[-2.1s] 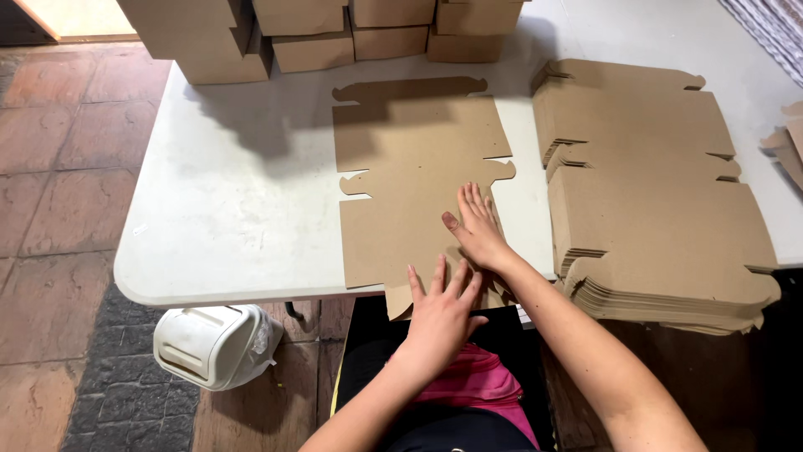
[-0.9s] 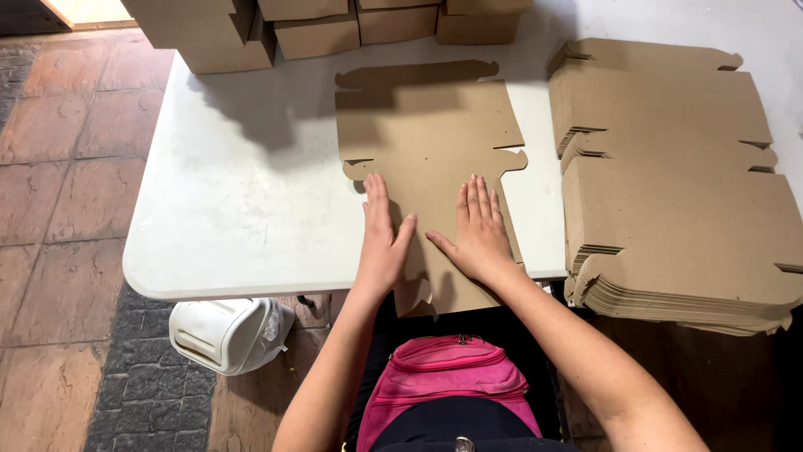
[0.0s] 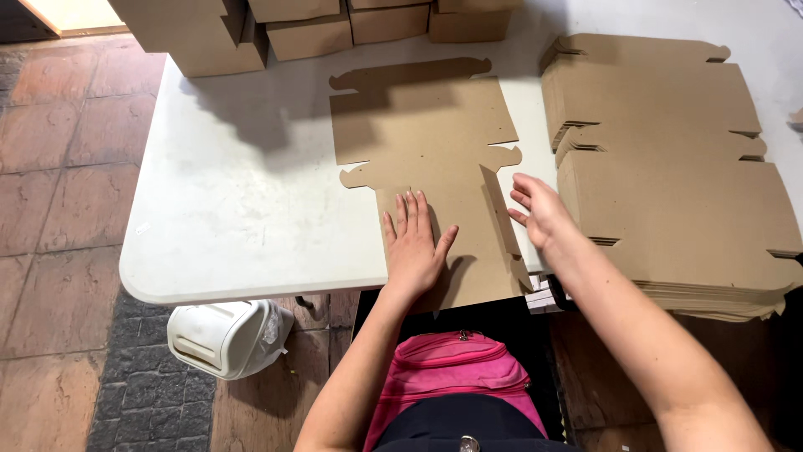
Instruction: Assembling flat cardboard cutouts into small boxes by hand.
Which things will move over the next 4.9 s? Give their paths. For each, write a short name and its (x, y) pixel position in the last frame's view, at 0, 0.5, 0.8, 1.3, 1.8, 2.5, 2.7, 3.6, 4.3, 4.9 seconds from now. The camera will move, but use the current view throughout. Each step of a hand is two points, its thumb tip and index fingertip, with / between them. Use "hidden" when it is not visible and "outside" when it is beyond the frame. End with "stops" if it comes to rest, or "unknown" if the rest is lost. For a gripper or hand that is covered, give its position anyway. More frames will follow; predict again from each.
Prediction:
brown cardboard box cutout: (429, 173) (456, 167) (457, 187) (440, 212) stops
left hand: (457, 226)/(420, 194) (397, 230)/(370, 181) (457, 324)/(449, 257) (459, 300)/(447, 279) (451, 262)/(448, 257) (474, 305)/(455, 261) (478, 308)/(463, 257) (470, 302)/(461, 257) stops
right hand: (513, 175)/(515, 175) (520, 153)/(519, 145) (514, 136)/(504, 133) (456, 153)/(460, 139) (444, 169)/(456, 167) (444, 177)/(456, 170) (442, 177)/(455, 170) (427, 147)/(426, 118) (425, 155)/(423, 120) (427, 163)/(426, 166)

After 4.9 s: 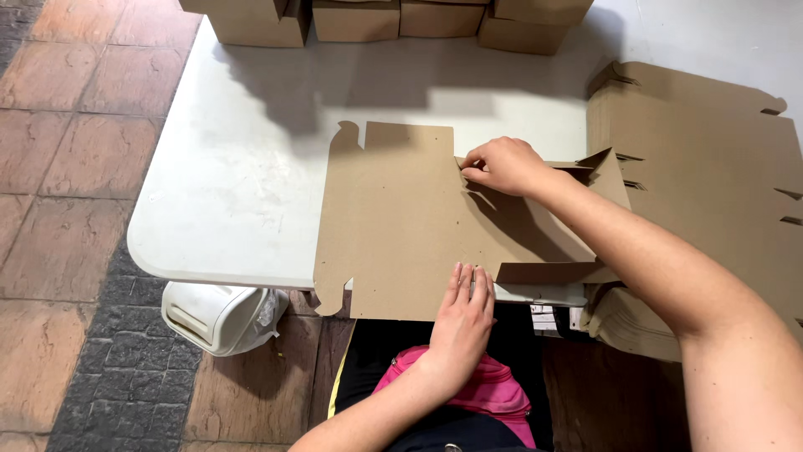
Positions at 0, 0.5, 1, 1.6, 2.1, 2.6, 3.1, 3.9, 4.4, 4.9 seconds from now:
brown cardboard box cutout: (469, 222) (468, 221) (466, 215) (470, 218) (467, 218) (467, 217) (466, 217) (469, 214) (473, 226) (451, 210)
left hand: (492, 318)/(489, 274) (399, 310)/(409, 277) (408, 257)/(403, 239) (454, 320)/(442, 263) (449, 323)/(440, 267) (448, 321)/(440, 266) (448, 321)/(441, 265) (397, 306)/(389, 242) (313, 322)/(308, 279) (405, 320)/(407, 320)
right hand: (468, 172)/(465, 174) (471, 186)/(466, 180) (468, 195)/(470, 188) (477, 195)/(472, 190) (414, 155)/(423, 123) (417, 158)/(422, 119) (417, 164)/(413, 134) (438, 195)/(437, 155) (432, 272)/(434, 277) (547, 238)/(540, 219)

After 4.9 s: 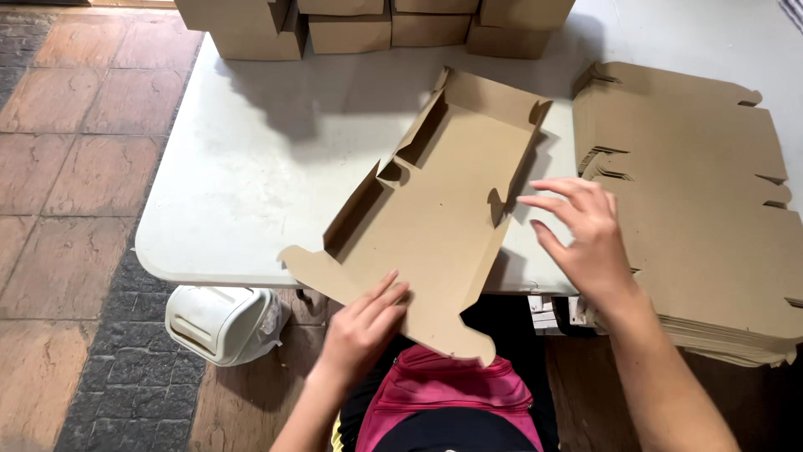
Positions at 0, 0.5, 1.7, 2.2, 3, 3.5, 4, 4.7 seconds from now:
brown cardboard box cutout: (442, 203) (459, 174) (460, 174) (459, 170) (461, 169) (460, 154) stops
left hand: (401, 310)/(403, 310) (486, 289)/(494, 284) (470, 310)/(463, 317) (390, 286)/(376, 287) (405, 277)/(404, 275) (409, 235)/(388, 240) (406, 233)/(408, 218) (456, 285)/(455, 247)
right hand: (533, 226)/(525, 207) (551, 317)/(562, 295) (527, 300)/(516, 285) (520, 293)/(516, 284) (516, 295)/(516, 265) (519, 242)/(520, 247) (506, 227)/(511, 222) (487, 266)/(496, 240)

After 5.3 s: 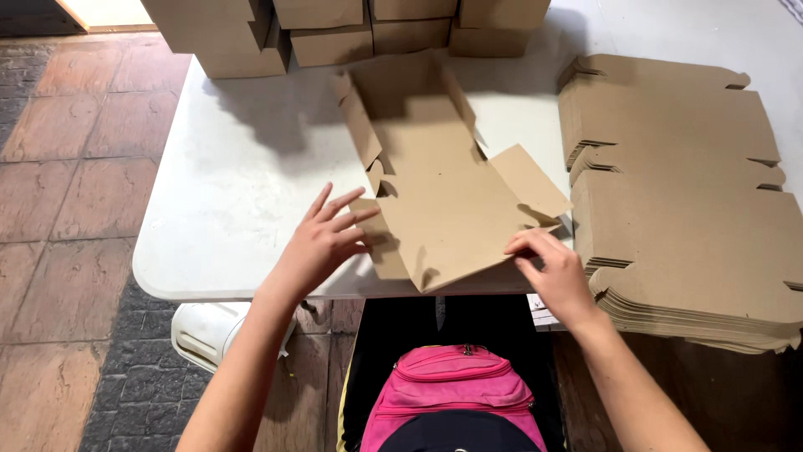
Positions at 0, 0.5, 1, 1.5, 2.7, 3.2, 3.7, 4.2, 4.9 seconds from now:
brown cardboard box cutout: (434, 173) (388, 193) (383, 195) (382, 195) (572, 181) (515, 183) (509, 185) stops
left hand: (370, 250)/(368, 244) (457, 254)/(454, 255) (461, 249)/(453, 254) (464, 256)/(460, 254) (448, 264)/(446, 229) (424, 249)/(424, 250) (407, 263)/(408, 262) (422, 258)/(425, 251) (412, 250)/(419, 254)
right hand: (512, 259)/(505, 253) (507, 268)/(506, 256) (509, 271)/(508, 268) (481, 266)/(481, 263) (614, 258)/(626, 223) (457, 301)/(483, 261) (454, 256)/(457, 258) (446, 247)/(448, 250) (448, 244)/(456, 239)

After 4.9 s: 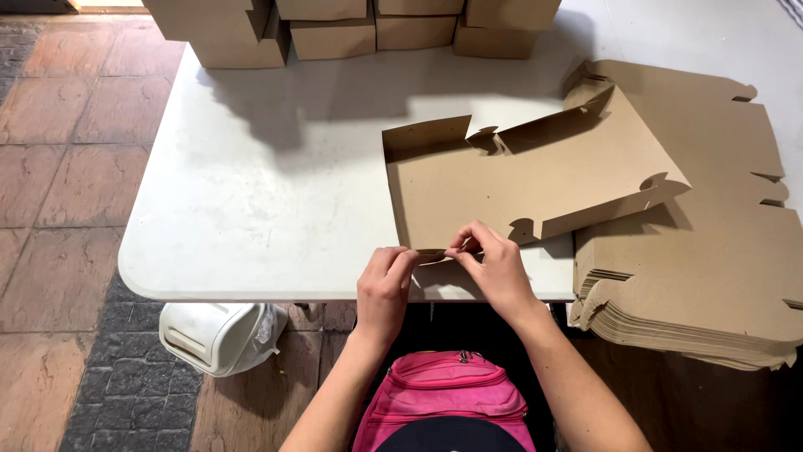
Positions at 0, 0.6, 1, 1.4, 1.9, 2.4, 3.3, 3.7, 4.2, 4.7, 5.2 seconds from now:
brown cardboard box cutout: (509, 188) (507, 183) (446, 192) (409, 192) (407, 191) (406, 190) (420, 207) (458, 223) (536, 225) (603, 179) (511, 181)
left hand: (412, 255)/(419, 260) (416, 248)/(415, 246) (345, 237)/(346, 223) (487, 254)/(485, 232) (482, 246)/(472, 244) (481, 251)/(476, 249) (444, 277)/(457, 275) (423, 314)/(437, 323) (393, 221)/(395, 154) (519, 320)/(512, 251) (415, 256)/(414, 245)
right hand: (448, 250)/(457, 245) (436, 246)/(438, 241) (512, 244)/(522, 228) (530, 267)/(545, 244) (522, 264)/(522, 259) (509, 256)/(509, 254) (594, 215)/(601, 166) (611, 229)/(603, 195) (738, 341)/(701, 276) (531, 249)/(514, 225) (449, 243)/(443, 235)

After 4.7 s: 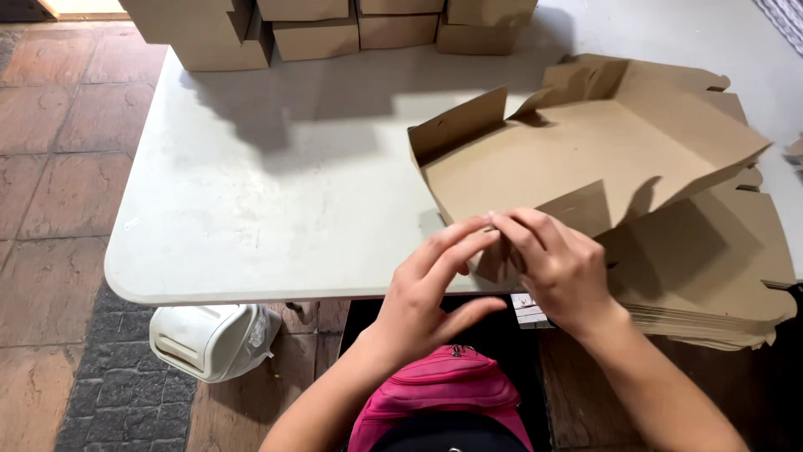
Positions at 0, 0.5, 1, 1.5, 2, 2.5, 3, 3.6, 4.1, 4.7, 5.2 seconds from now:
brown cardboard box cutout: (580, 166) (494, 173) (490, 175) (490, 172) (488, 172) (473, 173) (476, 170) (474, 158) (477, 159) (463, 152) (449, 153)
left hand: (501, 305)/(492, 237) (402, 251)/(401, 239) (403, 251)/(398, 257) (409, 245)/(398, 254) (401, 251)/(391, 250) (440, 236)/(432, 220) (439, 229)/(427, 233) (442, 231)/(428, 236) stops
right hand: (514, 238)/(495, 214) (435, 235)/(429, 228) (422, 231)/(420, 234) (414, 238)/(413, 237) (419, 238)/(417, 235) (487, 249)/(494, 227) (493, 243)/(492, 239) (459, 234)/(476, 238) (456, 234)/(474, 240) (451, 237)/(463, 247) (459, 237)/(460, 242)

